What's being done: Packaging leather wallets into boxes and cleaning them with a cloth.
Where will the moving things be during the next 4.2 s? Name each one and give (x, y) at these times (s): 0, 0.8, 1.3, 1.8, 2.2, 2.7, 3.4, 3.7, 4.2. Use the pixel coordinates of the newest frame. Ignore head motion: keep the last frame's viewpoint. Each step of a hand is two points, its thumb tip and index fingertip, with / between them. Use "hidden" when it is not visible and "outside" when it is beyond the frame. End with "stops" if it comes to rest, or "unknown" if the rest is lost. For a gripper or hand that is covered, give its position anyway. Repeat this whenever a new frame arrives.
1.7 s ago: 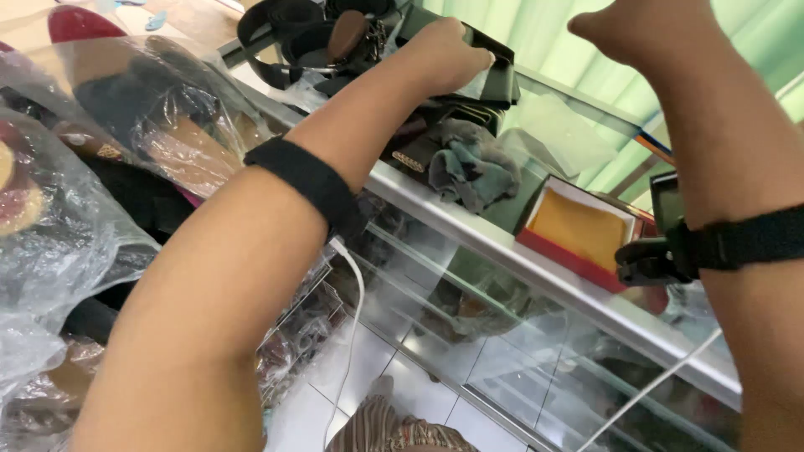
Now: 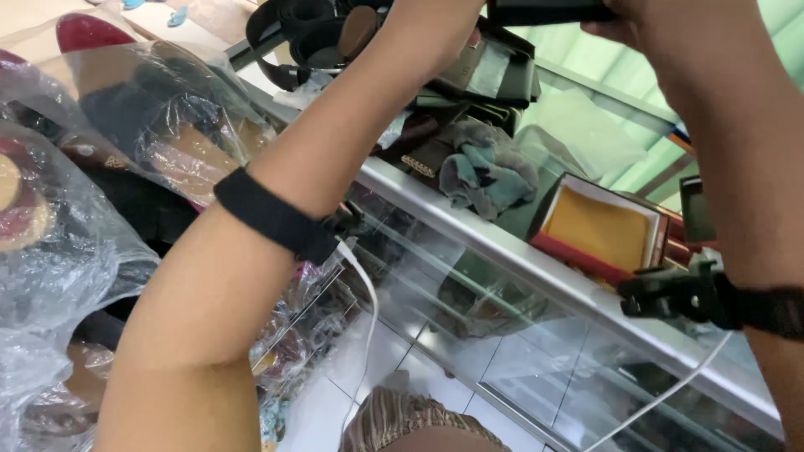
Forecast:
black leather bifold wallet: (550, 11) (662, 258) (650, 266) (632, 257) (614, 233) (572, 215) (559, 199) (564, 241) (560, 239)
grey-green cleaning cloth: (485, 169) (498, 177) (523, 177) (498, 225) (503, 213) (523, 284) (642, 312) (633, 258) (607, 263)
left hand: (500, 12)/outside (481, 217)/(507, 166) (494, 161)/(507, 139) (498, 203)/(493, 158) (533, 191)/(520, 158) (555, 197)/(558, 194) (535, 171)/(538, 179) (529, 166)/(564, 190) (527, 167)/(570, 192)

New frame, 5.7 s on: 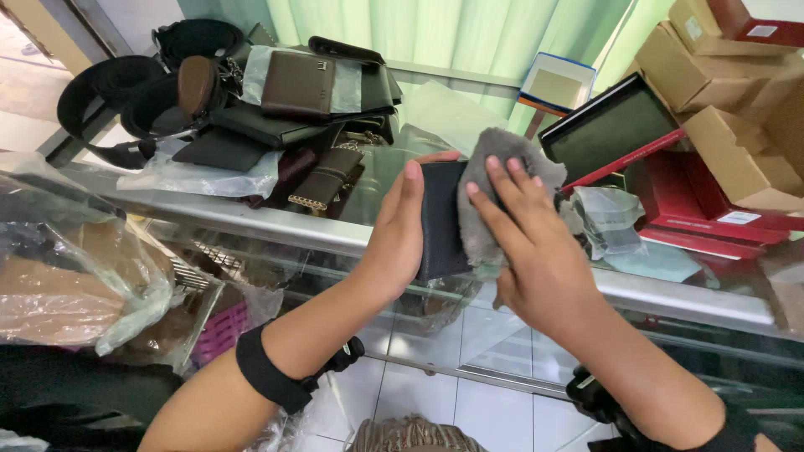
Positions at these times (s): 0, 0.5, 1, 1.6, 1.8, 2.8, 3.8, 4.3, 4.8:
black leather bifold wallet: (459, 218) (452, 212) (440, 212) (439, 212) (439, 220) (420, 225) (437, 220) (437, 207) (450, 234)
grey-green cleaning cloth: (509, 201) (514, 221) (481, 244) (480, 239) (497, 221) (480, 212) (493, 223) (480, 231) (515, 205)
left hand: (406, 162)/(455, 159) (384, 161)/(436, 157) (377, 174)/(424, 165) (379, 173)/(425, 166) (374, 171)/(422, 166) (397, 172)/(437, 171) (383, 168)/(431, 168) (396, 165)/(444, 166) (404, 177)/(452, 181)
right hand: (514, 261)/(470, 190) (519, 276)/(479, 215) (487, 293)/(439, 244) (481, 286)/(437, 240) (500, 277)/(458, 221) (477, 265)/(429, 214) (500, 273)/(452, 219) (485, 283)/(432, 234) (512, 254)/(466, 195)

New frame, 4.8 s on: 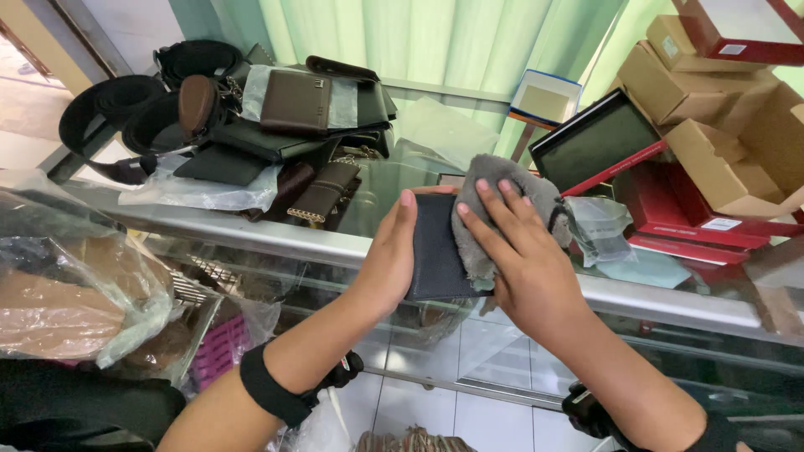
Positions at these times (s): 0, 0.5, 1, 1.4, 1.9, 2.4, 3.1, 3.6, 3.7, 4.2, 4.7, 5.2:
black leather bifold wallet: (447, 245) (438, 210) (439, 223) (440, 209) (435, 224) (450, 211) (451, 234) (448, 235) (451, 232) (449, 234) (448, 237) (419, 224)
grey-green cleaning cloth: (509, 216) (478, 247) (523, 242) (477, 252) (514, 241) (482, 254) (516, 219) (511, 205) (513, 197) (496, 215) (509, 205) (484, 225)
left hand: (402, 190)/(447, 193) (392, 183)/(439, 182) (371, 175)/(422, 169) (383, 191)/(432, 180) (364, 187)/(413, 174) (390, 192)/(435, 180) (395, 190)/(441, 178) (397, 191)/(439, 182) (390, 190)/(434, 181) (409, 199)/(443, 191) (383, 194)/(429, 185) (395, 195)/(434, 186)
right hand: (507, 264)/(462, 207) (481, 299)/(428, 253) (529, 296)/(489, 238) (466, 308)/(427, 254) (522, 287)/(487, 227) (473, 308)/(433, 253) (509, 267)/(473, 209) (499, 252)/(463, 194) (511, 245)/(477, 184) (476, 264)/(436, 206) (515, 247)/(478, 189) (472, 272)/(432, 220)

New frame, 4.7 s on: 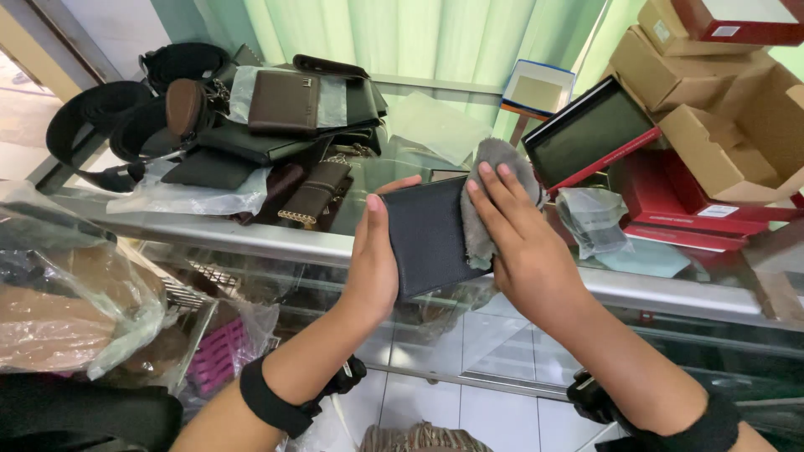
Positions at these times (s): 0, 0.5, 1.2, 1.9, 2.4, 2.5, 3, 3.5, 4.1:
black leather bifold wallet: (437, 235) (408, 223) (418, 202) (417, 217) (425, 233) (427, 234) (440, 244) (412, 216) (424, 246)
grey-green cleaning cloth: (498, 201) (473, 222) (456, 254) (471, 244) (499, 237) (510, 231) (521, 244) (458, 275) (458, 230)
left hand: (368, 194)/(417, 183) (381, 194)/(423, 183) (350, 187)/(398, 168) (348, 201)/(396, 182) (406, 219)/(407, 210) (402, 217)/(407, 211) (402, 211)/(396, 201) (383, 199)/(394, 196) (397, 210)/(403, 204)
right hand: (505, 243)/(466, 185) (463, 270)/(420, 218) (452, 306)/(406, 254) (468, 304)/(423, 246) (494, 290)/(453, 233) (519, 284)/(485, 216) (533, 248)/(542, 195) (491, 330)/(448, 277) (495, 276)/(441, 223)

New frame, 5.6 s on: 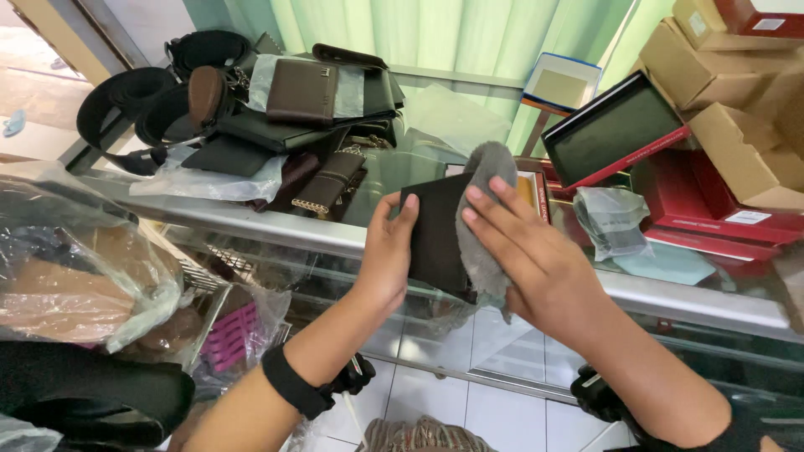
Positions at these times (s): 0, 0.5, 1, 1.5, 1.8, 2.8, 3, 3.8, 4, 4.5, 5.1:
black leather bifold wallet: (440, 236) (433, 225) (442, 246) (429, 220) (437, 237) (448, 250) (439, 241) (438, 232) (458, 227) (426, 215) (453, 236)
grey-green cleaning cloth: (486, 220) (479, 236) (491, 220) (481, 256) (489, 240) (495, 222) (480, 236) (499, 233) (482, 292) (493, 225) (530, 213)
left hand: (410, 199)/(417, 196) (404, 199)/(413, 198) (414, 207)/(422, 205) (399, 197)/(407, 200) (409, 206)/(414, 206) (420, 212)/(424, 211) (411, 209)/(417, 206) (407, 208)/(414, 203) (417, 205)/(413, 199) (413, 218)/(459, 210) (398, 197)/(452, 200)
right hand: (520, 270)/(468, 213) (507, 305)/(455, 243) (524, 267)/(471, 208) (505, 317)/(450, 262) (517, 292)/(464, 235) (525, 267)/(475, 209) (510, 282)/(461, 228) (530, 249)/(507, 170) (494, 250)/(486, 199) (474, 278)/(450, 207) (514, 268)/(488, 205)

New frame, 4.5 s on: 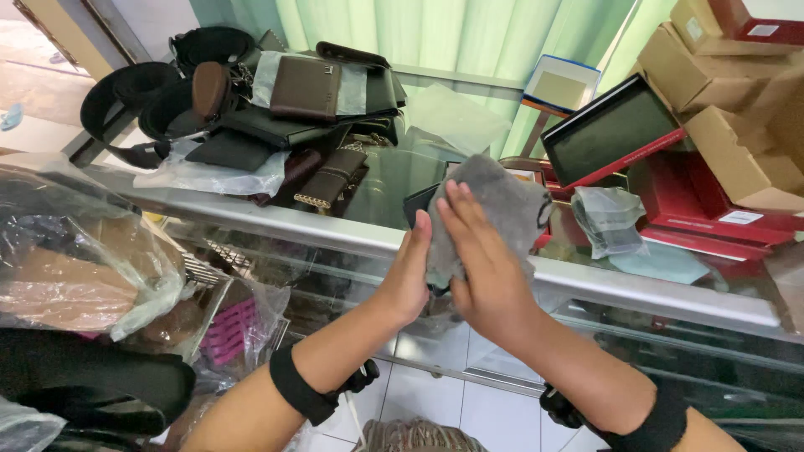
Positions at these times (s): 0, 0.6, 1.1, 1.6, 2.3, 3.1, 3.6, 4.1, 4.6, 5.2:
black leather bifold wallet: (422, 211) (448, 233) (444, 236) (437, 231) (427, 225) (438, 213) (432, 208) (419, 193) (421, 225) (419, 220)
grey-green cleaning cloth: (487, 220) (525, 208) (511, 204) (499, 216) (496, 225) (493, 242) (508, 203) (475, 230) (491, 215) (486, 223)
left hand: (409, 214)/(455, 206) (394, 193)/(448, 197) (403, 195)/(457, 197) (410, 203)/(460, 200) (398, 196)/(450, 197) (391, 196)/(446, 199) (367, 174)/(426, 173) (368, 180)/(434, 181) (361, 193)/(420, 186) (362, 179)/(420, 181)
right hand: (469, 273)/(445, 201) (508, 263)/(483, 199) (492, 259)/(462, 195) (473, 267)/(442, 201) (478, 278)/(446, 215) (481, 298)/(448, 237) (520, 262)/(483, 193) (462, 287)/(424, 228) (494, 260)/(462, 195) (489, 274)/(455, 210)

